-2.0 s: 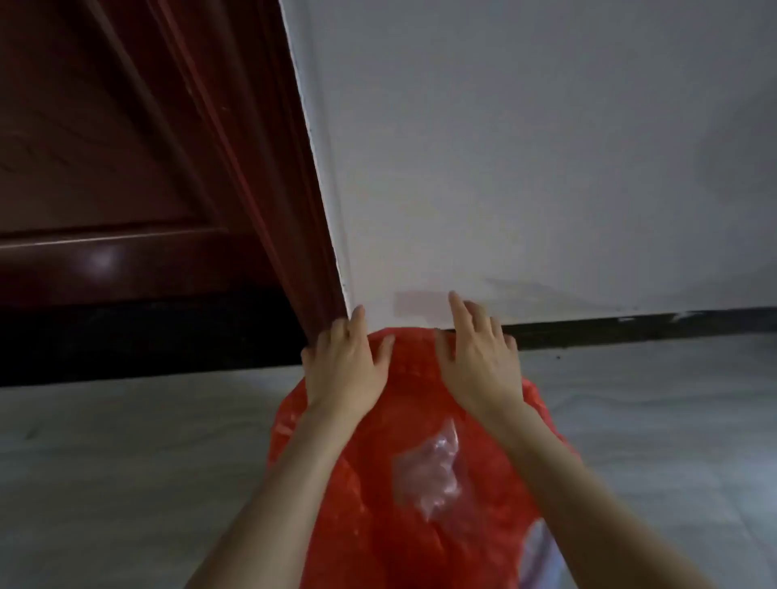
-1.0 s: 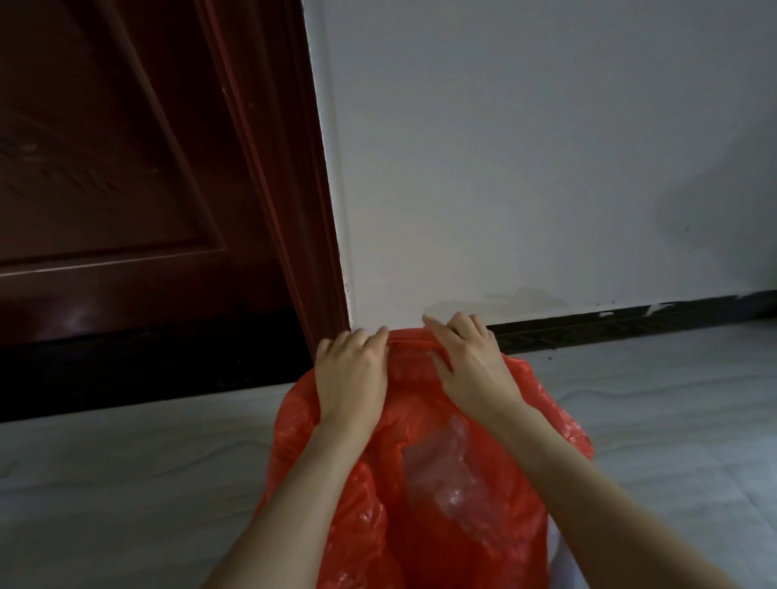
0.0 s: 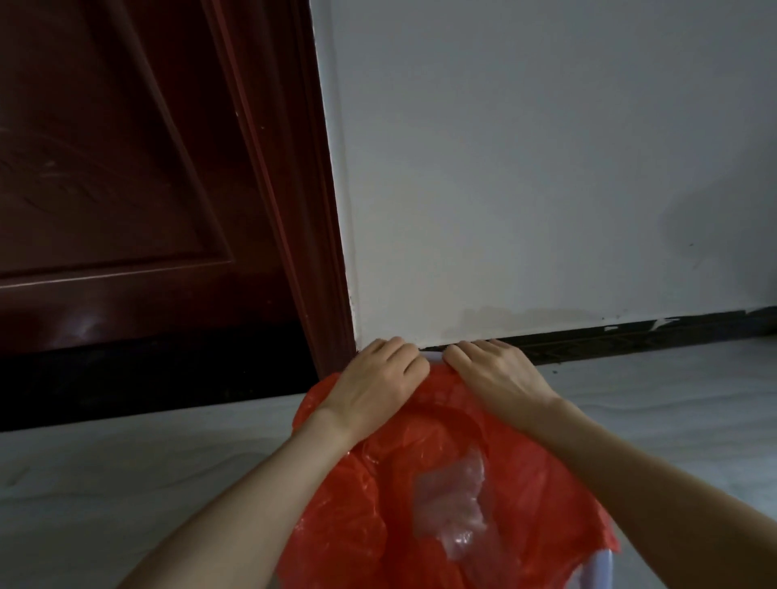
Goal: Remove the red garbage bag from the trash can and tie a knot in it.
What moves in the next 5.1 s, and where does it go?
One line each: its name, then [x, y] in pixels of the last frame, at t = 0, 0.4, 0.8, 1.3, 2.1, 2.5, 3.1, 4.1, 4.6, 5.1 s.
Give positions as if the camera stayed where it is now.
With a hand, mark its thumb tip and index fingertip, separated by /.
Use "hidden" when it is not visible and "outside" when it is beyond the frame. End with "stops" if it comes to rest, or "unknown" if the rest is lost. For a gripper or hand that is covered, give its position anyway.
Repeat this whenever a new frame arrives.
red plastic garbage bag: [439, 486] [431, 452] [436, 456] [420, 422] [420, 422] [424, 390] [417, 384] outside [92, 536] [77, 523]
left hand: [406, 364]/[412, 371] [339, 339]/[349, 320] [341, 400]/[328, 354] [334, 361]/[311, 331] [331, 399]/[343, 348] [342, 311]/[350, 304] [322, 225]/[336, 210] outside outside/[24, 438] outside
right hand: [457, 373]/[458, 367] [489, 337]/[496, 321] [532, 391]/[543, 369] [523, 353]/[539, 364] [516, 394]/[514, 379] [534, 302]/[520, 302] [533, 232]/[525, 230] [53, 287]/[2, 294] [136, 414]/[130, 395] [133, 328]/[143, 271]

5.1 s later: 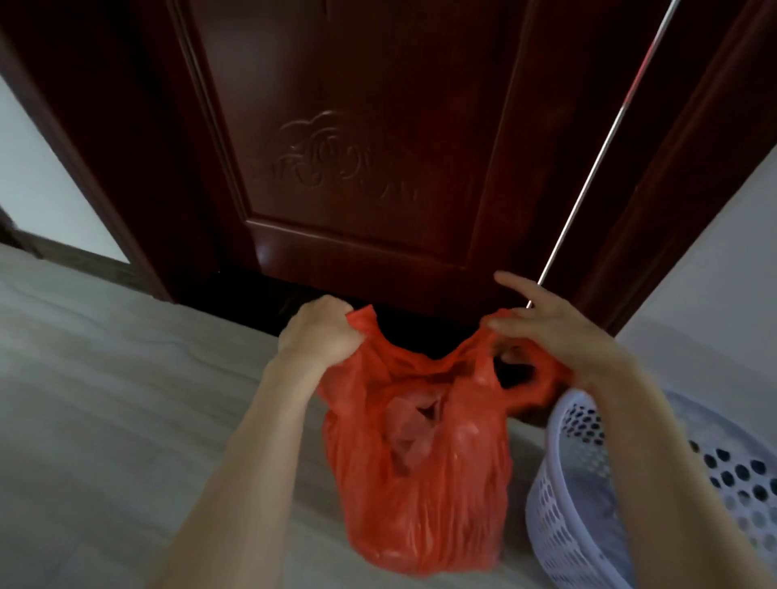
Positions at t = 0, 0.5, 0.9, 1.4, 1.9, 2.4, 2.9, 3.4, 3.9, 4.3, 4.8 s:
red plastic garbage bag: [422, 452] [427, 415] [422, 426] [412, 444] [415, 442] [422, 447] [415, 451] [413, 445] [415, 452] [406, 452] [419, 458]
left hand: [357, 328]/[358, 338] [408, 268]/[403, 250] [429, 316]/[392, 267] [374, 362]/[368, 336] [329, 359]/[341, 344] [376, 359]/[368, 345] [380, 391]/[387, 375] [358, 376]/[352, 383] [325, 358]/[339, 370] [347, 364]/[341, 380] [360, 372]/[362, 383]
right hand: [484, 326]/[486, 279] [482, 296]/[511, 252] [491, 274]/[487, 271] [444, 356]/[449, 338] [474, 353]/[489, 320] [484, 360]/[478, 367] [482, 371]/[465, 377] [477, 379]/[466, 374] [480, 379]/[475, 399] [469, 348]/[454, 365] [466, 383]/[461, 386]

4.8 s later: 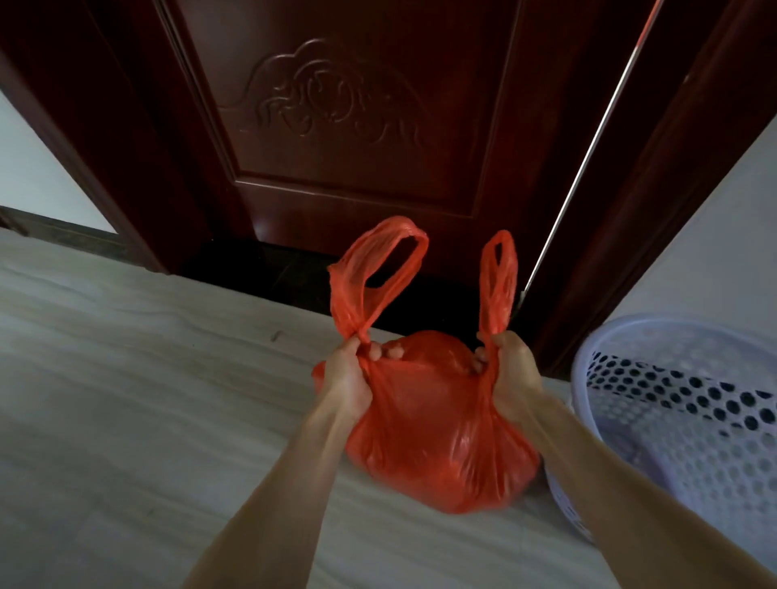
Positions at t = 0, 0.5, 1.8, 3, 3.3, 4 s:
red plastic garbage bag: [435, 419] [436, 420] [440, 423] [442, 438] [444, 419] [434, 432]
left hand: [367, 334]/[369, 343] [378, 345]/[384, 346] [382, 322]/[383, 325] [376, 329]/[388, 346] [397, 340]/[415, 339] [390, 328]/[403, 336]
right hand: [482, 339]/[477, 341] [490, 334]/[476, 333] [496, 327]/[482, 324] [493, 338]/[478, 340] [479, 338]/[475, 336] [445, 350]/[434, 348]

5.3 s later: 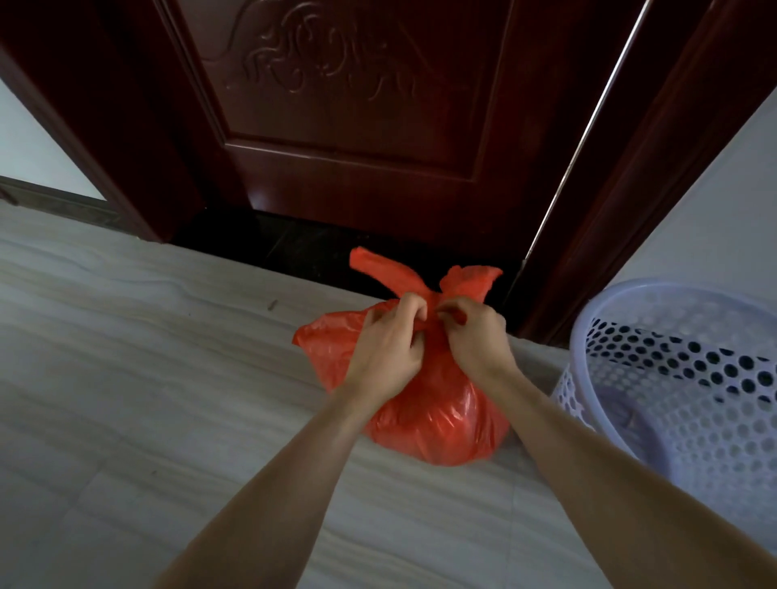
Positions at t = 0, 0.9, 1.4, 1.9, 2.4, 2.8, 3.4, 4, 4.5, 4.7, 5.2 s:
red plastic garbage bag: [419, 383] [432, 402] [442, 397] [419, 387] [422, 384] [420, 389] [419, 394] [426, 410] [423, 381] [414, 368] [415, 383]
left hand: [413, 334]/[425, 315] [460, 337]/[458, 297] [397, 306]/[412, 313] [342, 336]/[350, 349] [380, 335]/[382, 336] [389, 310]/[405, 317] [422, 339]/[403, 311] [408, 330]/[418, 346] [382, 313]/[397, 318] [398, 325]/[391, 321] [393, 319]/[393, 315]
right hand: [446, 310]/[434, 302] [460, 329]/[451, 330] [467, 327]/[461, 316] [480, 335]/[471, 324] [464, 326]/[461, 308] [467, 314]/[471, 295] [527, 289]/[529, 284] [456, 288]/[458, 298] [489, 319]/[476, 290] [477, 303]/[469, 286] [460, 303]/[461, 303]

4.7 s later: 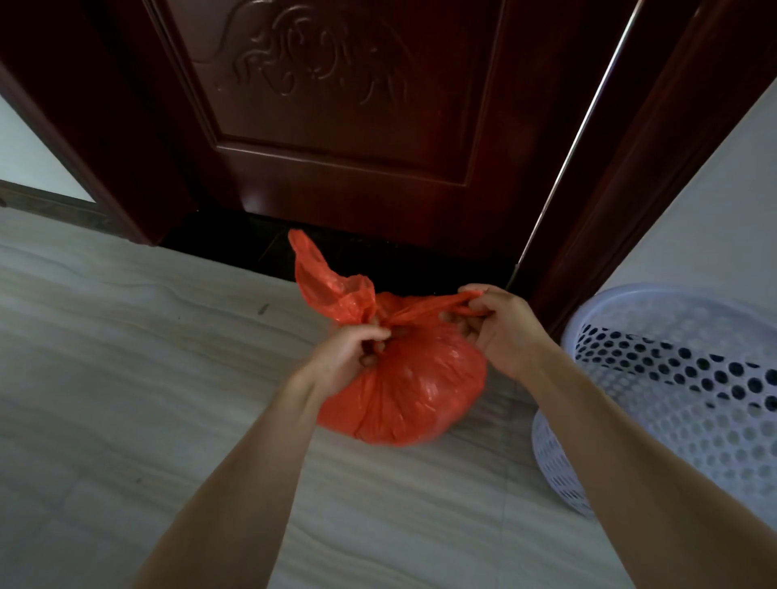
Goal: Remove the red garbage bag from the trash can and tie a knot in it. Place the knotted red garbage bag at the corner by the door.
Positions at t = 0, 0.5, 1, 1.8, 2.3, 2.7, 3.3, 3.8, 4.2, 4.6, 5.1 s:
red plastic garbage bag: [403, 374] [403, 390] [385, 370] [376, 375] [380, 365] [367, 374] [360, 384] [340, 399] [329, 383] [172, 532] hidden
left hand: [388, 330]/[380, 326] [382, 324]/[382, 320] [366, 344]/[368, 331] [358, 341]/[375, 316] [365, 324]/[379, 290] [369, 340]/[371, 316] [342, 365]/[340, 347] [299, 384]/[294, 382] [277, 418]/[280, 415] outside unknown
right hand: [466, 309]/[458, 291] [449, 308]/[450, 309] [460, 289]/[437, 299] [432, 365]/[426, 372] [430, 343]/[414, 348] [392, 373]/[395, 368] [447, 356]/[430, 334] [487, 409]/[473, 380] [390, 454]/[399, 456] [247, 371]/[282, 396] unknown

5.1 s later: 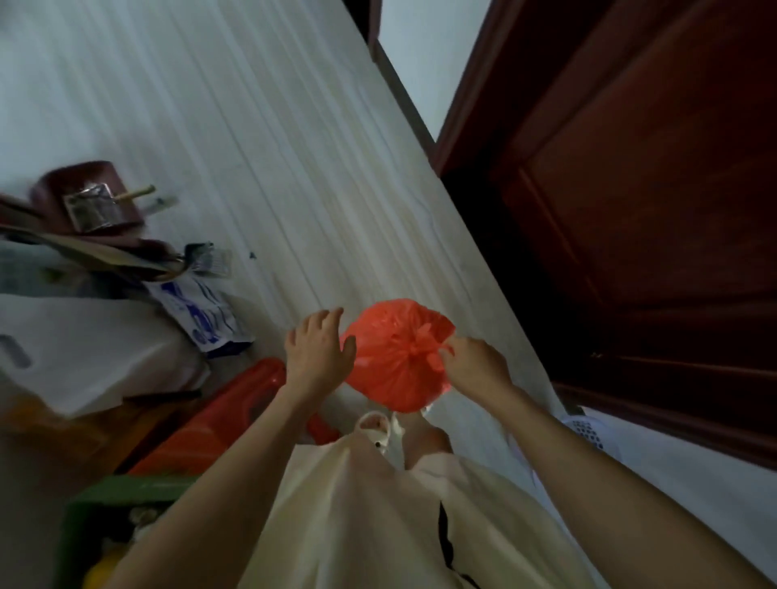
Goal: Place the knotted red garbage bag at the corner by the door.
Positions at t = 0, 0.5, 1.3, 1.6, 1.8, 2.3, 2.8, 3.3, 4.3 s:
red plastic garbage bag: [398, 355] [315, 87] outside outside outside outside outside outside outside
left hand: [351, 334]/[337, 303] [218, 113]/[188, 87] outside outside outside outside outside outside outside
right hand: [441, 343]/[444, 351] [330, 53]/[341, 79] outside outside outside outside outside outside outside

